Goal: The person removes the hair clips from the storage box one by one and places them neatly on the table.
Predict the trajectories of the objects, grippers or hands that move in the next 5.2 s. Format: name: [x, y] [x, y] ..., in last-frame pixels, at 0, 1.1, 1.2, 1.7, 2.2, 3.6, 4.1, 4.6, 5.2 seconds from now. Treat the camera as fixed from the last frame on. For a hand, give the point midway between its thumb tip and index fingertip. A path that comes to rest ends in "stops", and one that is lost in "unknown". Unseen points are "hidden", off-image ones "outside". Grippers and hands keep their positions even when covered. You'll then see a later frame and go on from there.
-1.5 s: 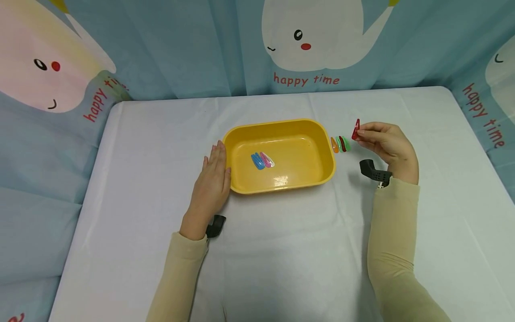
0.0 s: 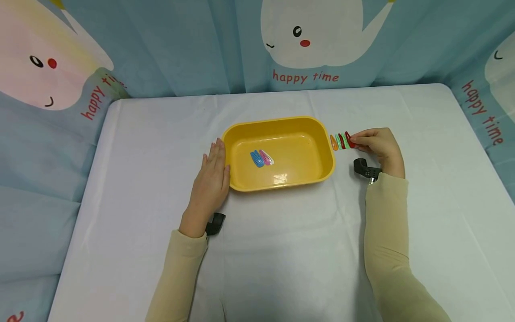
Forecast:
right hand: [347, 139] [348, 139] [348, 139] [348, 139] [350, 137] [349, 126] [338, 123] [312, 123] [275, 134]

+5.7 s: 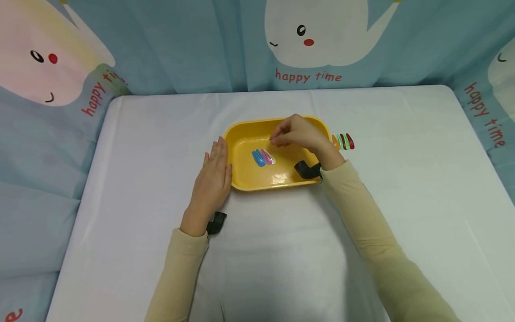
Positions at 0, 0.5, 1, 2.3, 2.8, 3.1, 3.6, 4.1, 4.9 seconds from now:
white hair clip: [270, 157] [270, 157] [270, 157] [274, 155] [272, 152] [272, 151] [271, 148] [281, 138] [314, 127]
right hand: [267, 141] [266, 148] [265, 152] [269, 155] [269, 153] [269, 152] [268, 149] [280, 140] [312, 129]

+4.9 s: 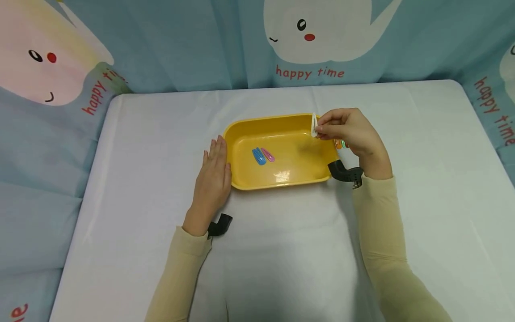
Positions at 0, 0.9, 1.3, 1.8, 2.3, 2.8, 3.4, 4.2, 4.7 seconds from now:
white hair clip: [315, 125] [342, 121] [347, 122] [358, 125] [358, 131] [357, 136] [357, 138] stops
right hand: [312, 127] [340, 122] [346, 122] [357, 124] [358, 132] [357, 136] [356, 136] [357, 136] [360, 134]

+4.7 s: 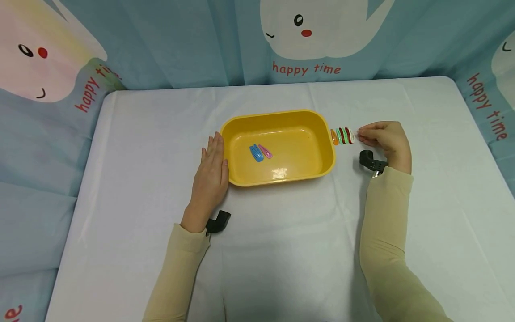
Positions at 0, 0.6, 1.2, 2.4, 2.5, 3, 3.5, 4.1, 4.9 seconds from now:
right hand: [357, 130] [356, 125] [352, 117] [309, 117] [301, 118] [269, 123] [259, 131] [260, 139] [261, 147]

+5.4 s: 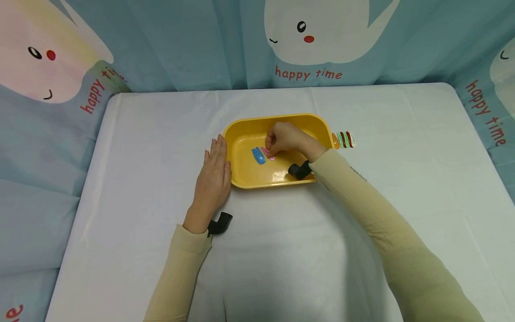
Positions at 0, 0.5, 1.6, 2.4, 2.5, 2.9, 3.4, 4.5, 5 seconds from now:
pink hair clip: [268, 154] [269, 155] [286, 134] [310, 134] [312, 132] [320, 131] [335, 127] [356, 127] [359, 133]
right hand: [264, 153] [266, 154] [281, 133] [306, 133] [309, 132] [317, 130] [333, 125] [355, 124] [358, 131]

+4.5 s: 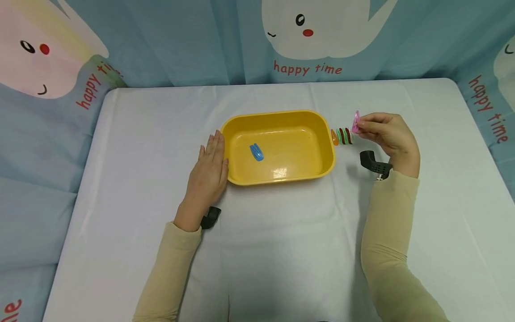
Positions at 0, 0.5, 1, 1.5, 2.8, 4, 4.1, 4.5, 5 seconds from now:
pink hair clip: [356, 123] [358, 130] [357, 133] [356, 135] stops
right hand: [355, 121] [357, 128] [356, 132] [353, 133] [359, 133] [356, 130] [356, 129] [354, 125] [349, 119]

